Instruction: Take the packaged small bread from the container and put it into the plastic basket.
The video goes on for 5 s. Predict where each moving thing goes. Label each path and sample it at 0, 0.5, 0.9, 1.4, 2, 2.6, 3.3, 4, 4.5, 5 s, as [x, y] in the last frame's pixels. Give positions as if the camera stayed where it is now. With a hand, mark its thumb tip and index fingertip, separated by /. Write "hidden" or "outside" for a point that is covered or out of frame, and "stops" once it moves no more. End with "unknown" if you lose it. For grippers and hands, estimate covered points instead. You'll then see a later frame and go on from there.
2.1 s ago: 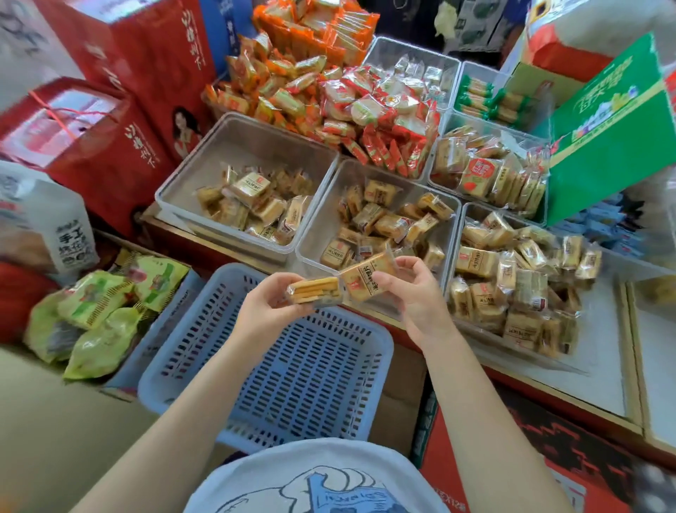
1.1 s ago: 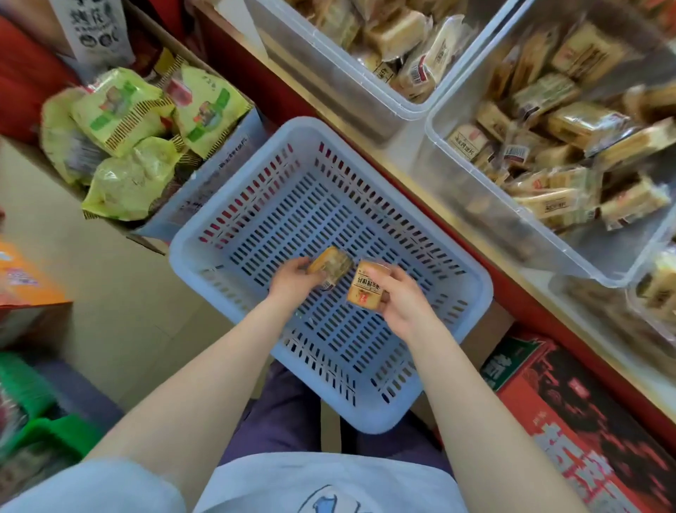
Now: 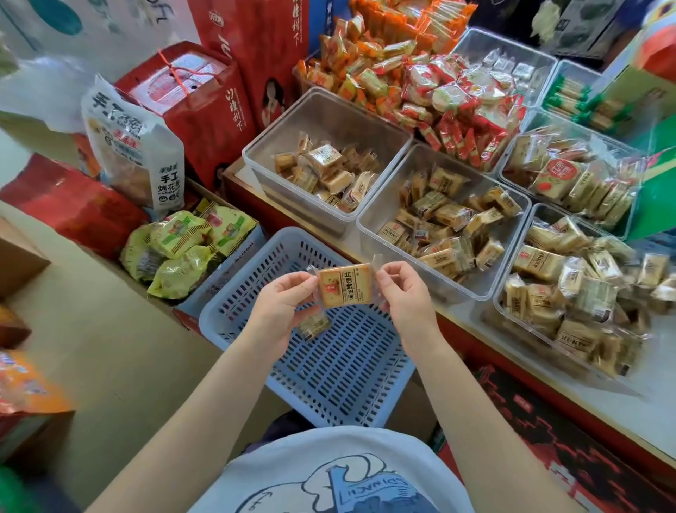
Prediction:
small bread packet in clear wrap: [345, 286] [347, 264] [349, 255] [342, 167] [326, 157] stops
small bread packet in clear wrap: hidden hidden hidden hidden [433, 262] [422, 247] [417, 241] [381, 208] [364, 270] [387, 343]
small bread packet in clear wrap: hidden hidden hidden hidden hidden [467, 237] [456, 240] [432, 214] [403, 269] [439, 348]
left hand: [314, 281]/[318, 285] [309, 255]/[311, 258] [312, 237]/[316, 237] [339, 173]/[313, 150] [419, 252]/[397, 230] [429, 254]/[424, 236] [420, 241]/[409, 234] [384, 216]/[378, 202] [374, 264]/[370, 252] [406, 333]/[399, 319]
right hand: [380, 272]/[376, 279] [381, 254]/[375, 258] [380, 236]/[374, 241] [369, 161]/[373, 153] [418, 249]/[419, 247] [428, 248]/[424, 239] [453, 245]/[460, 255] [429, 216]/[429, 211] [401, 251]/[395, 252] [425, 320]/[426, 316]

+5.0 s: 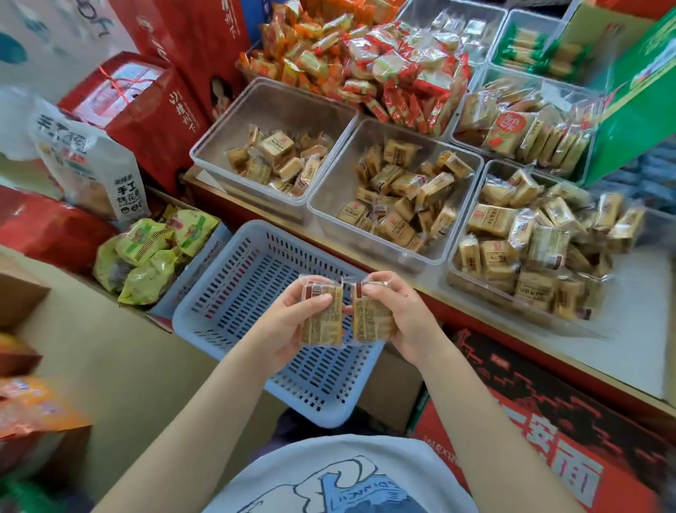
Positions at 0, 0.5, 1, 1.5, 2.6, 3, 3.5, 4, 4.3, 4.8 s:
small bread packet in clear wrap: [322, 314] [339, 342] [339, 349] [342, 348] [338, 342] [342, 345] [346, 341] [361, 342] [350, 331] [351, 329]
small bread packet in clear wrap: [371, 312] [397, 335] [390, 348] [393, 343] [341, 322] [343, 323] [347, 321] [365, 317] [348, 309] [351, 309]
left hand: [338, 302]/[335, 290] [356, 327]/[355, 315] [347, 320]/[343, 322] [340, 309]/[336, 313] [327, 310]/[322, 315] [337, 316]/[332, 317] [340, 314]/[332, 314] [351, 313]/[342, 320] [337, 310]/[338, 313] [339, 311]/[339, 309]
right hand: [362, 288]/[363, 284] [388, 298]/[375, 304] [378, 313]/[375, 319] [382, 301]/[382, 304] [367, 308]/[367, 314] [368, 312]/[365, 316] [376, 307]/[376, 309] [397, 298]/[393, 303] [386, 308]/[386, 302] [375, 306]/[383, 302]

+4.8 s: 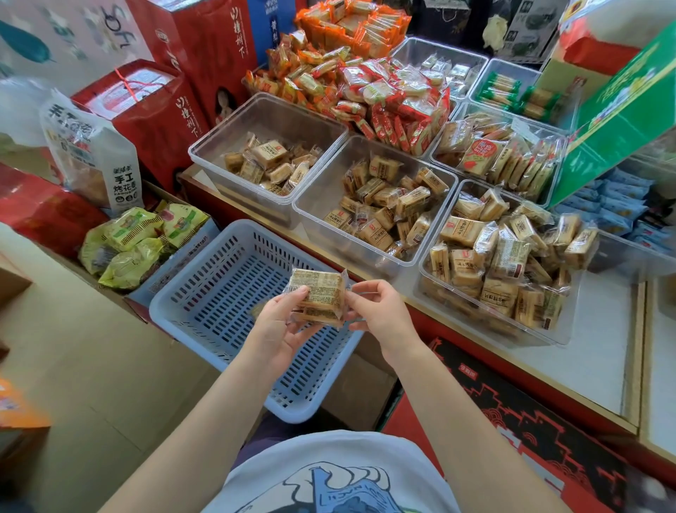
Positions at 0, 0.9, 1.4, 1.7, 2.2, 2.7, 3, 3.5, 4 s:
small bread packet in clear wrap: [318, 312] [319, 302] [328, 307] [319, 307] [310, 294] [305, 292] [294, 303] [290, 283] [270, 175]
small bread packet in clear wrap: [318, 289] [320, 278] [323, 279] [313, 279] [286, 272] [294, 279] [289, 290] [293, 266] [282, 156]
left hand: [308, 292]/[309, 294] [308, 278]/[311, 281] [312, 285]/[320, 289] [301, 283]/[308, 288] [272, 278]/[284, 281] [291, 279]/[293, 277] [281, 276]/[272, 287] [276, 239]/[275, 250] [279, 162]/[262, 146]
right hand: [342, 290]/[351, 289] [348, 294]/[348, 296] [353, 294]/[358, 286] [343, 301]/[351, 287] [335, 296]/[330, 301] [304, 268]/[316, 274] [290, 279]/[305, 282] [282, 253]/[287, 253] [288, 160]/[306, 162]

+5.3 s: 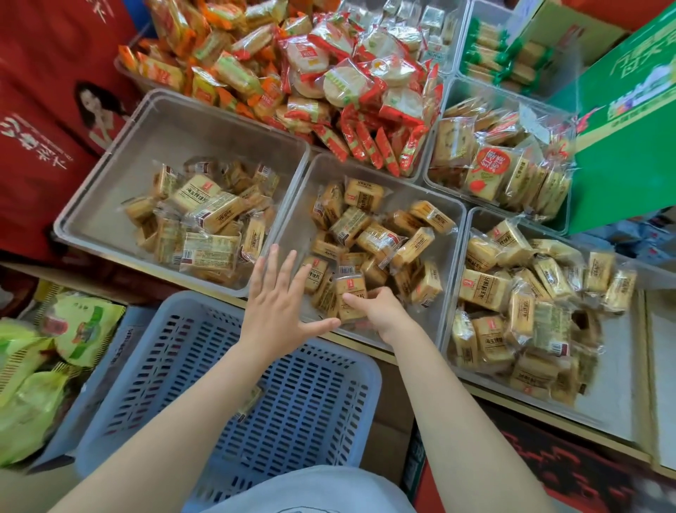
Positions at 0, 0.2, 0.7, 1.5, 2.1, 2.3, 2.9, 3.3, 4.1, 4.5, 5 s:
small bread packet in clear wrap: [351, 295] [344, 292] [344, 273] [266, 439] outside outside outside outside outside outside outside
small bread packet in clear wrap: hidden hidden [318, 293] [228, 417] outside outside outside [232, 509] outside outside outside
left hand: [341, 316]/[303, 266] [341, 316]/[304, 266] [354, 323]/[324, 267] [264, 447]/[254, 398] outside/[257, 478] outside/[239, 480] outside outside [254, 499]/[252, 475] [255, 486]/[252, 481] [280, 477]/[278, 489]
right hand: [336, 297]/[359, 296] [336, 292]/[351, 298] [334, 278]/[355, 273] [293, 416]/[298, 402] outside/[293, 502] [270, 498]/[274, 512] outside outside [286, 486]/[285, 464] [281, 488]/[280, 479] [307, 461]/[305, 475]

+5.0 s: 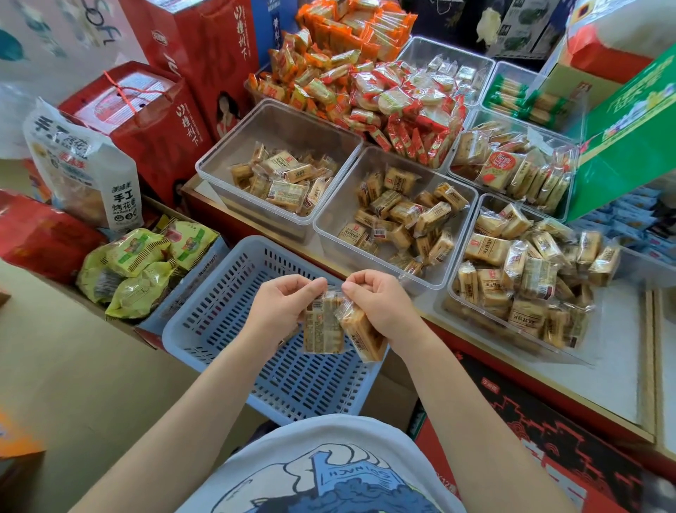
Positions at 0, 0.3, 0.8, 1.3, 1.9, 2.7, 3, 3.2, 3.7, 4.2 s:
small bread packet in clear wrap: [362, 331] [368, 323] [365, 325] [366, 326] [345, 313] [307, 289] [306, 286] [310, 286] [312, 280] [314, 310]
small bread packet in clear wrap: [323, 323] [326, 308] [317, 283] [325, 309] [317, 288] [288, 273] [283, 270] [286, 268] [283, 293] [273, 324]
left hand: [327, 281]/[324, 295] [329, 284]/[317, 284] [312, 279]/[314, 269] [335, 319]/[335, 292] [342, 293]/[324, 277] [309, 262]/[314, 273] [301, 258]/[311, 270] [305, 267]/[313, 275] [295, 277]/[293, 276] [272, 322]/[258, 319]
right hand: [344, 283]/[342, 289] [353, 276]/[350, 275] [347, 272]/[345, 277] [344, 280]/[342, 283] [340, 255]/[342, 268] [319, 284]/[325, 273] [321, 294]/[324, 285] [327, 288]/[326, 279] [335, 288]/[332, 286] [310, 303]/[321, 304]

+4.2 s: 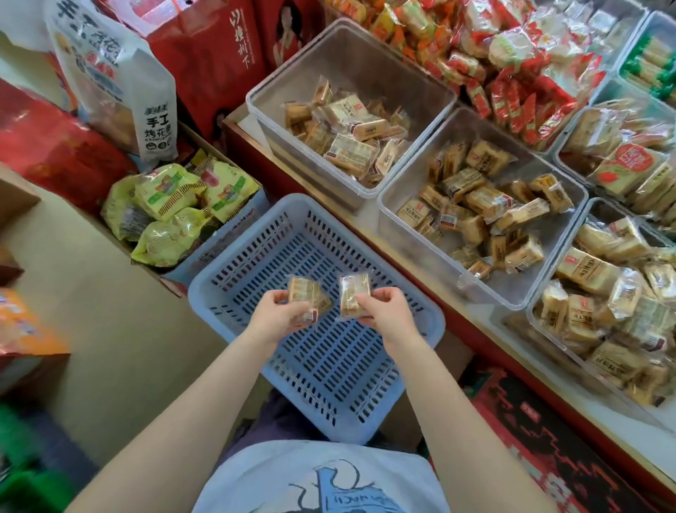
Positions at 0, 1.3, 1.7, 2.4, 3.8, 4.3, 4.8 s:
small bread packet in clear wrap: [355, 294] [410, 118] stops
small bread packet in clear wrap: [305, 298] [351, 108] stops
small bread packet in clear wrap: hidden [431, 229] [423, 242] [404, 214] [387, 257] [339, 297] [341, 306]
small bread packet in clear wrap: [413, 213] [413, 213] [413, 213] hidden [327, 265] [313, 299] [319, 324]
left hand: [310, 304]/[293, 295] [417, 197]/[411, 177] [440, 235]/[420, 180] [425, 222]/[405, 163] [336, 252]/[343, 258] [343, 283]/[330, 273] [312, 290]/[308, 292]
right hand: [357, 293]/[368, 295] [451, 194]/[448, 189] [431, 224]/[426, 239] [404, 195]/[420, 218] [393, 264]/[380, 252] [358, 300]/[355, 284] [384, 295]/[375, 293]

